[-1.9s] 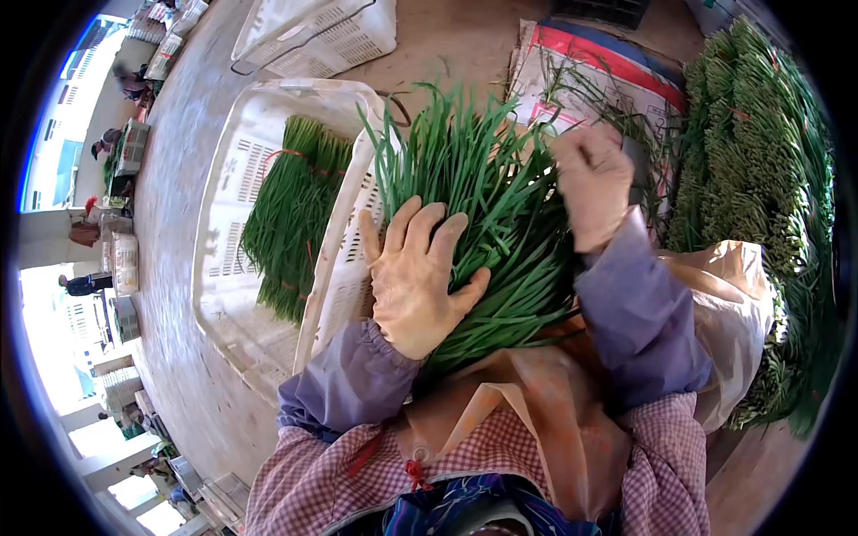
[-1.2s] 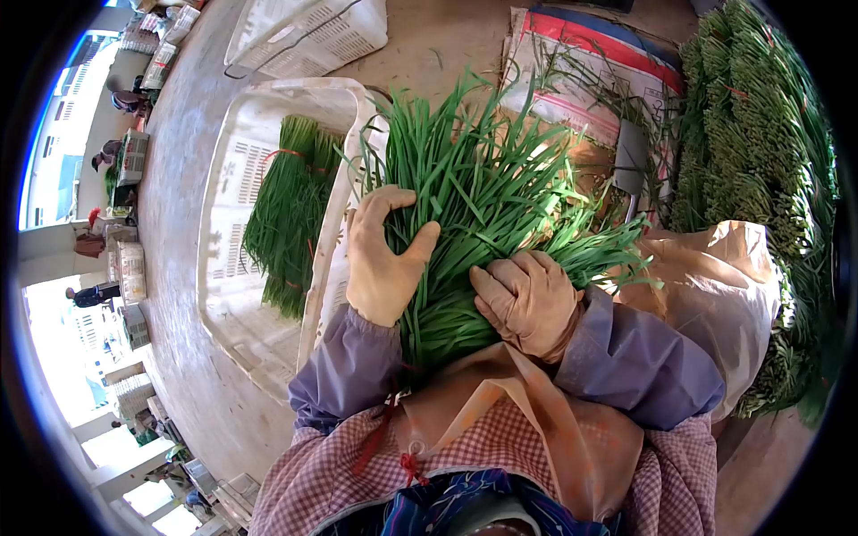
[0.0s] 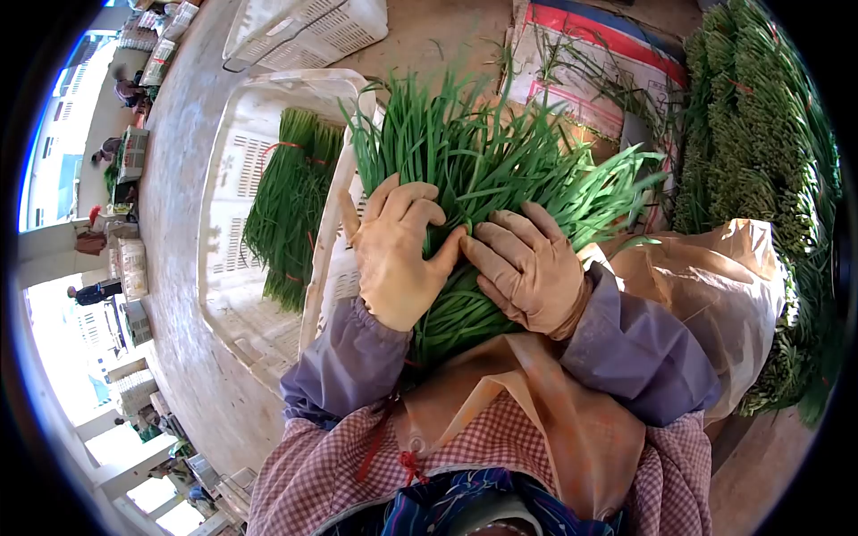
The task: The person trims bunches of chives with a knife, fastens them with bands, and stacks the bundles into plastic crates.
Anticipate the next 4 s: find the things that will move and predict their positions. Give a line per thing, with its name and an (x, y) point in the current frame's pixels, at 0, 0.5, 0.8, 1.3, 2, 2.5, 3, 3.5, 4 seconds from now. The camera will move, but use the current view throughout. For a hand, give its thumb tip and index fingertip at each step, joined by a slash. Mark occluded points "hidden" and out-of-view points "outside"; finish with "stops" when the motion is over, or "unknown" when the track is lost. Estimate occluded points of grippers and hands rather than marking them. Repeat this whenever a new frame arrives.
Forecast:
chive bundle with red band: (469, 221) (466, 232) (468, 232) (472, 232) (479, 233) (472, 224) (472, 228) (495, 228) (465, 241)
left hand: (450, 231)/(437, 221) (431, 216)/(417, 212) (433, 219)/(424, 203) (446, 225)/(435, 203) (457, 238)/(452, 228) (461, 239)/(451, 227) (466, 242)/(458, 232) (468, 241)/(464, 222) (436, 181)/(402, 123)
right hand: (493, 278)/(477, 240) (515, 230)/(511, 192) (519, 214)/(508, 178) (513, 205)/(505, 204) (570, 193)/(575, 155) (504, 215)/(507, 181) (477, 213)/(478, 205) (622, 142)/(631, 120) (483, 279)/(495, 231)

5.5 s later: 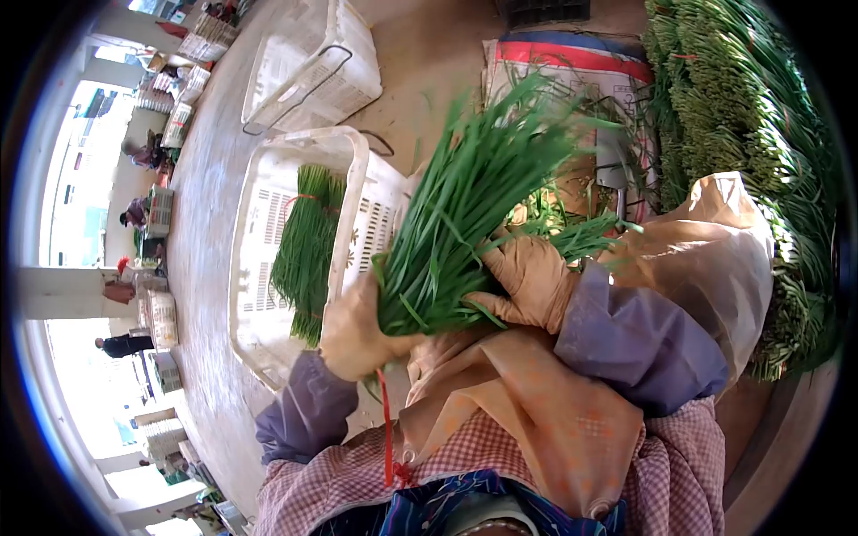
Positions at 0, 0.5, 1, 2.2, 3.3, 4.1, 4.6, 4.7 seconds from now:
chive bundle with red band: (456, 221) (493, 223) (473, 225) (442, 230) (474, 121) (494, 173) stops
steel cleaver: (611, 163) (611, 163) (611, 163) (611, 163) (611, 163) (612, 161) (595, 119) (571, 153)
left hand: (419, 333)/(384, 253) (414, 292)/(413, 218) (418, 276)/(429, 206) (426, 362)/(421, 334) (504, 130)/(470, 79) (529, 187)/(510, 140) (534, 179)/(516, 135) (533, 179)/(515, 136)
right hand: (475, 296)/(470, 236) (657, 135)/(653, 123) (485, 271)/(480, 253) (477, 253)/(463, 182) (475, 215)/(511, 147) (614, 200)/(626, 192) (597, 157)/(600, 153) (580, 177)/(579, 169)

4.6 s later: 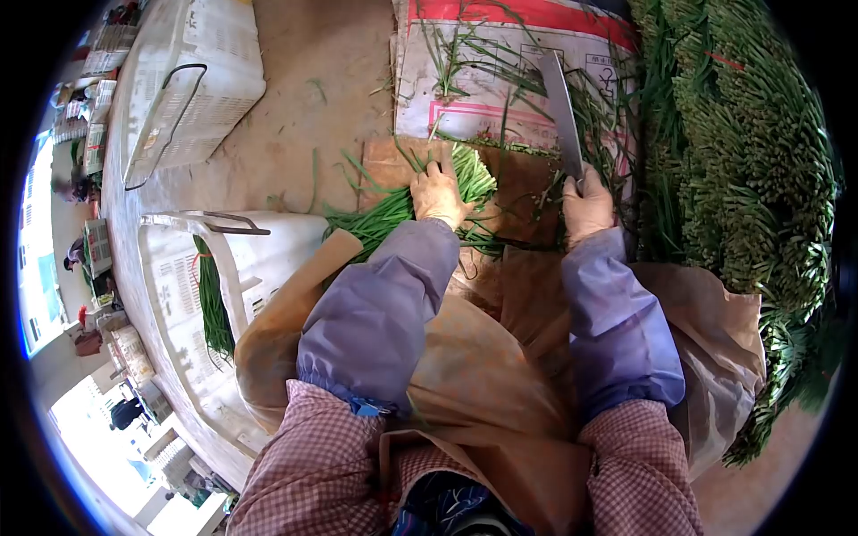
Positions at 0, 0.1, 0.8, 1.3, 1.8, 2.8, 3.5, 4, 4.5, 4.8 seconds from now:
chive bundle with red band: (413, 204) (413, 205) (446, 196) (466, 399) (392, 473) (441, 475) (335, 483) (271, 523) (158, 476) (165, 372)
steel cleaver: (563, 123) (523, 175) (546, 176) hidden hidden hidden hidden hidden (548, 175) (548, 175)
left hand: (471, 205)/(442, 145) (469, 205)/(439, 148) (475, 197)/(442, 143) (499, 478)/(503, 302) (430, 530)/(369, 473) (461, 526)/(466, 464) (448, 475)/(327, 391) outside/(153, 438) (126, 460)/(106, 430) (164, 381)/(154, 350)
right hand: (562, 181)/(566, 168) (536, 204)/(534, 190) (551, 214)/(553, 206) (480, 388)/(500, 200) (438, 470)/(437, 414) outside outside (382, 463)/(388, 377) (199, 452)/(144, 398) (373, 311)/(382, 291)

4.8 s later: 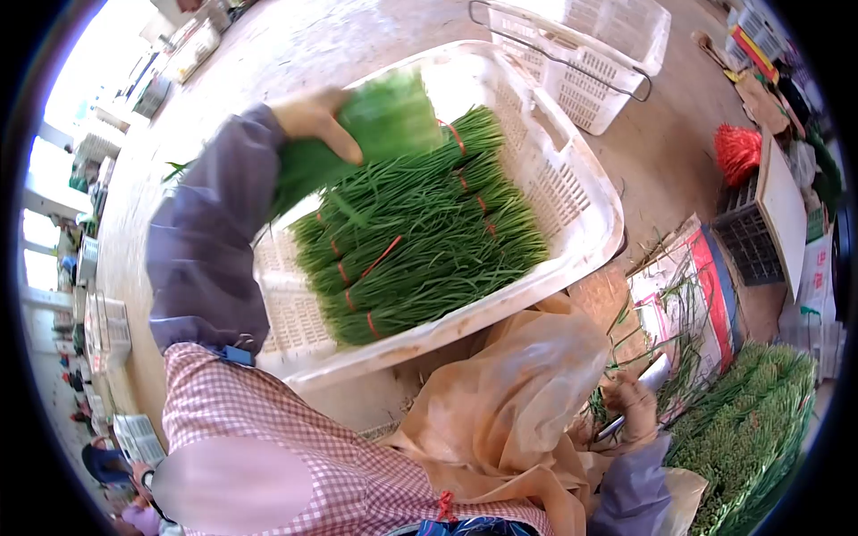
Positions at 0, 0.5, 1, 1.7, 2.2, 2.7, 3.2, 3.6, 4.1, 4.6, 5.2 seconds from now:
chive bundle with red band: (342, 141) (445, 142) (463, 170) (417, 174) stops
chive bundle with red band: hidden hidden hidden hidden hidden hidden hidden hidden (588, 520) outside outside
left hand: (357, 155)/(371, 112) (482, 175)/(473, 147) (482, 192)/(481, 150) (553, 159)/(554, 120) (662, 499)/(678, 474) (638, 515)/(652, 497) outside outside/(669, 487) (468, 507)/(514, 444) (473, 519)/(517, 446) (495, 530)/(529, 454)
right hand: (619, 386)/(617, 376) (560, 428)/(563, 421) (562, 435)/(566, 428) outside unknown

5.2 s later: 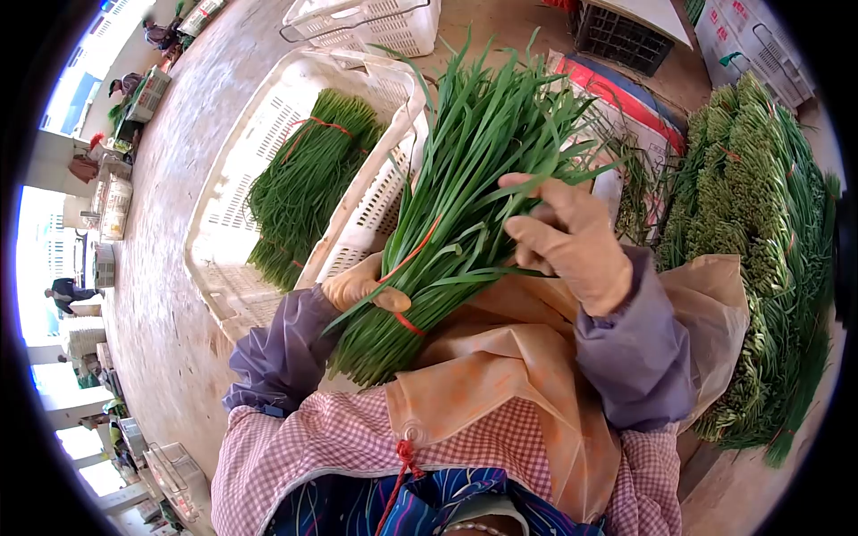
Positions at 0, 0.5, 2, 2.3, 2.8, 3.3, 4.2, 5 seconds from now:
chive bundle with red band: (456, 221) (453, 218) (478, 201) (492, 205) (507, 204) (521, 189) (522, 194) (535, 197)
left hand: (407, 308)/(435, 251) (410, 301)/(443, 250) (424, 307)/(448, 249) (425, 318)/(443, 261) (491, 216)/(470, 144) (490, 213)/(480, 171) (496, 223)/(464, 152) (502, 221)/(483, 159)
right hand: (516, 220)/(510, 208) (618, 176)/(619, 171) (625, 202)/(625, 202) (534, 260)/(514, 236) (582, 214)/(570, 174) (631, 191)/(634, 167) (694, 172)/(696, 159) (647, 177)/(651, 174)

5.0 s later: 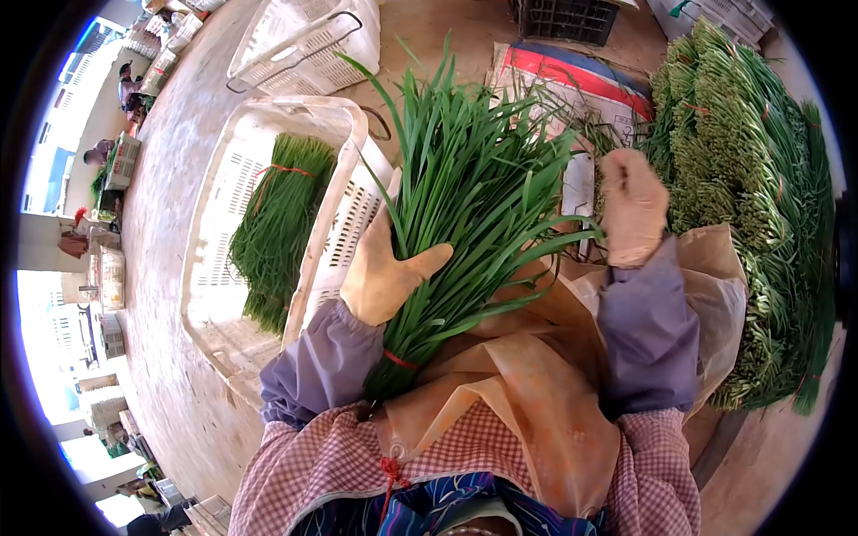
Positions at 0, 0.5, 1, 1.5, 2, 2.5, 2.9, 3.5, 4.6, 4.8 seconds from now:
chive bundle with red band: (453, 234) (437, 237) (436, 242) (436, 234) (423, 234) (427, 235) (438, 235) (442, 237) (428, 234) (426, 234)
left hand: (447, 251)/(419, 189) (421, 236)/(409, 200) (414, 235)/(407, 202) (427, 269)/(376, 178) (407, 264)/(398, 215) (402, 262)/(395, 220) (410, 261)/(402, 210) (418, 263)/(405, 215) (407, 254)/(405, 225) (407, 254)/(405, 226)
right hand: (601, 165)/(605, 160) (454, 313)/(454, 280) (461, 304)/(446, 275) (445, 293)/(446, 259) (464, 280)/(458, 261) (464, 321)/(438, 301) (600, 236)/(593, 222) (596, 174)/(597, 175) (455, 141)/(454, 137) (476, 122)/(480, 122)

